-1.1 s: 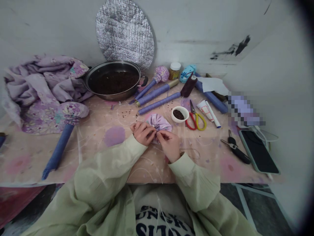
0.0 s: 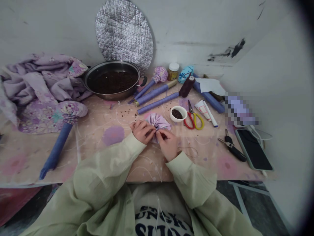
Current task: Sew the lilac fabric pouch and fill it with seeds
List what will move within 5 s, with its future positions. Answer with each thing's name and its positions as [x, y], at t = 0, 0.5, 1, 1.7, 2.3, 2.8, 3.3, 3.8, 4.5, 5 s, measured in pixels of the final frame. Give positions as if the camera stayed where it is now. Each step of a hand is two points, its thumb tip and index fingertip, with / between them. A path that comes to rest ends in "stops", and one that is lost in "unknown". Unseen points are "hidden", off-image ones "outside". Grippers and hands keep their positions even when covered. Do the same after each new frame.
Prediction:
gathered lilac fabric pouch: [158, 124] [158, 124] [157, 125] [159, 128] [158, 127] [158, 128] [159, 128] [153, 122] [151, 128] [151, 127]
white tissue: [210, 86] [210, 86] [210, 86] [208, 84] [208, 84] [216, 95] [237, 122] [167, 139] stops
right hand: [158, 132]/[155, 134] [158, 134]/[155, 136] [157, 132]/[154, 134] [209, 92]/[211, 92] [206, 88]/[210, 89] unknown

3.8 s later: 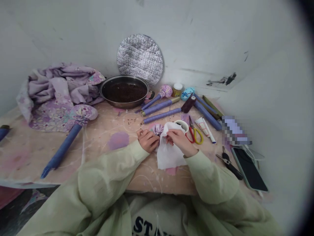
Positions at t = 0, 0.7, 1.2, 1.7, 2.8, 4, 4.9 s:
gathered lilac fabric pouch: [158, 132] [156, 137] [156, 136] [156, 138] [155, 137] [163, 139] [160, 138]
white tissue: [170, 149] [170, 150] [169, 149] [168, 149] [168, 149] [202, 106] [202, 106]
right hand: [166, 133]/[165, 139] [160, 136]/[161, 140] [160, 133]/[161, 137] [160, 135]/[160, 138] [160, 134]/[160, 137] [213, 94]/[215, 93] [160, 136]/[160, 141]

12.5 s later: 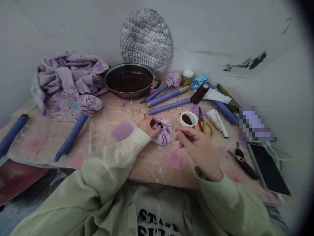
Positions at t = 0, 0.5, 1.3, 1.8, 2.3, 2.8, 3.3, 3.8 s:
sewing needle with dark thread: [175, 131] [163, 128] [162, 126] [162, 127] [162, 127] [162, 127] [162, 127] [162, 125]
right hand: [178, 133]/[176, 132] [163, 129]/[161, 131] [162, 129]/[160, 131] [163, 128]/[160, 131] [162, 128]/[161, 129] [162, 129]/[161, 130] [163, 128]/[162, 129] [164, 125]/[163, 126]

